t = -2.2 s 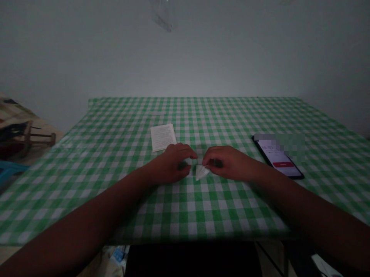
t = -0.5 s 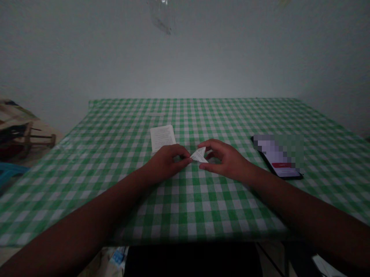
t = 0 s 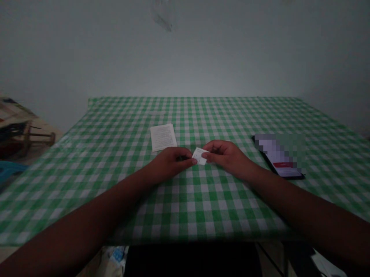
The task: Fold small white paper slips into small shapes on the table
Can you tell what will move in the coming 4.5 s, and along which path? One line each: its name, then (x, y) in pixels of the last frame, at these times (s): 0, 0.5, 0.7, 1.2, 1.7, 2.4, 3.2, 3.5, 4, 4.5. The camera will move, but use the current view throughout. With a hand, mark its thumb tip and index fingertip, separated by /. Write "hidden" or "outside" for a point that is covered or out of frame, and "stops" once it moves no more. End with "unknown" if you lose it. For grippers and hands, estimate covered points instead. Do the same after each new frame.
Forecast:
small folded white paper slip: (200, 156) (199, 158) (198, 160) (197, 162) (198, 160) (197, 166) (197, 164) (198, 167) (198, 164) (199, 167)
left hand: (196, 161)/(194, 166) (197, 161)/(190, 168) (196, 157)/(194, 158) (193, 155)/(189, 161) (195, 157)/(193, 153) (192, 165)/(197, 163) (190, 167)/(196, 164) (190, 170)/(197, 166) (193, 170)/(196, 167) (193, 171)/(194, 170)
right hand: (202, 156)/(202, 154) (203, 155)/(201, 154) (202, 157)/(201, 155) (202, 154)/(203, 152) (204, 152)/(204, 150) (201, 164)/(200, 165) (200, 171)/(200, 163) (202, 166)/(199, 163) (198, 169)/(198, 162) (204, 164)/(198, 160)

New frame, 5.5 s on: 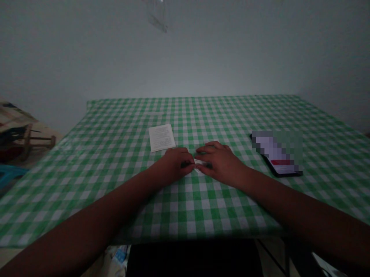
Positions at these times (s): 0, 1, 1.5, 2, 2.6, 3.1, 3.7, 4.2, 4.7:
left hand: (194, 167)/(193, 168) (189, 164)/(194, 164) (190, 164)/(195, 159) (194, 167)/(193, 164) (193, 166)/(195, 165) (191, 169)/(199, 166) (193, 172)/(197, 169) (193, 163)/(192, 164) (192, 164)/(190, 165)
right hand: (197, 167)/(194, 161) (200, 175)/(194, 161) (200, 170)/(194, 159) (203, 164)/(195, 159) (205, 161)/(198, 162) (206, 167)/(199, 170) (200, 170)/(198, 171) (198, 161)/(200, 164) (200, 160)/(200, 163)

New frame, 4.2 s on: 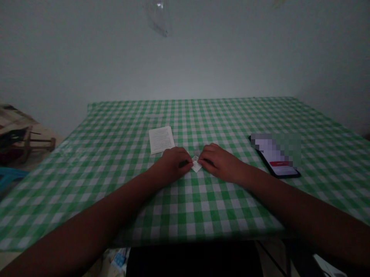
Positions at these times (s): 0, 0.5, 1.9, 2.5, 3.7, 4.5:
small folded white paper slip: (196, 165) (196, 165) (198, 164) (200, 163) (200, 162) (202, 158)
right hand: (198, 163)/(200, 165) (200, 161)/(201, 165) (198, 157)/(196, 159) (200, 155)/(199, 158) (201, 154)/(200, 159) (203, 149)/(203, 153)

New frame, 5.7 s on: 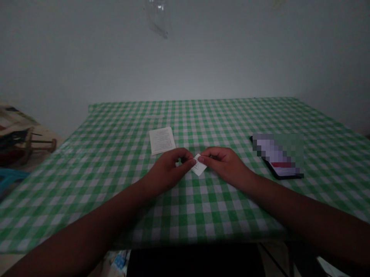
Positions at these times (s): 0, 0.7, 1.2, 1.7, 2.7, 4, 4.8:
left hand: (195, 160)/(192, 166) (197, 159)/(195, 163) (194, 156)/(192, 160) (191, 153)/(190, 160) (191, 169)/(195, 168) (199, 173)/(197, 168) (200, 172)/(196, 166)
right hand: (198, 158)/(198, 162) (193, 167)/(204, 174) (196, 164)/(199, 167) (205, 156)/(201, 164) (200, 167)/(202, 168) (201, 163)/(204, 162) (201, 160)/(202, 160)

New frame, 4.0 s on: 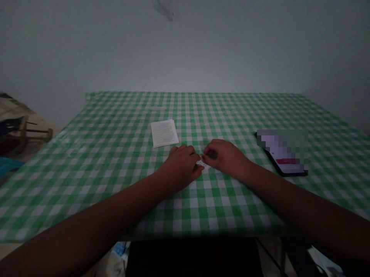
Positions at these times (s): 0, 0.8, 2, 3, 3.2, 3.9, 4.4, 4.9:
small folded white paper slip: (202, 162) (203, 160) (203, 160) (205, 159) (205, 158) (202, 153) (203, 155) (205, 162)
left hand: (202, 167)/(200, 162) (203, 167)/(199, 160) (200, 174)/(200, 163) (198, 174)/(201, 161) (204, 171)/(201, 160) (196, 160)/(202, 158) (198, 159)/(202, 156) (197, 162)/(202, 164)
right hand: (204, 157)/(207, 157) (205, 155)/(206, 154) (204, 154)/(206, 154) (203, 148)/(207, 150) (208, 148)/(206, 151) (206, 156)/(206, 158) (204, 154)/(210, 157) (213, 160)/(203, 160)

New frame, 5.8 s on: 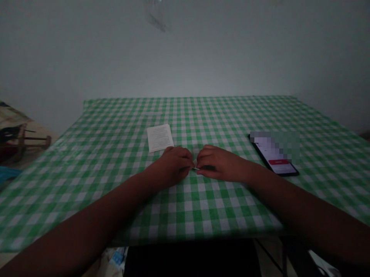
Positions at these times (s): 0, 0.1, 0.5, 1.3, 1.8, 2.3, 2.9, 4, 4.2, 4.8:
small folded white paper slip: (195, 167) (196, 167) (195, 161) (193, 158) (194, 158) (195, 152) (197, 156) stops
left hand: (190, 169)/(195, 170) (189, 167)/(194, 169) (192, 166)/(190, 166) (189, 161)/(191, 156) (190, 162)/(191, 159) (191, 157)/(188, 156) (195, 159)/(192, 158) (192, 157)/(195, 155) stops
right hand: (199, 174)/(198, 173) (200, 174)/(199, 171) (200, 164)/(201, 167) (195, 159)/(200, 161) (197, 162)/(197, 161) (196, 158)/(199, 154) (197, 156)/(196, 154) (200, 150)/(199, 154) stops

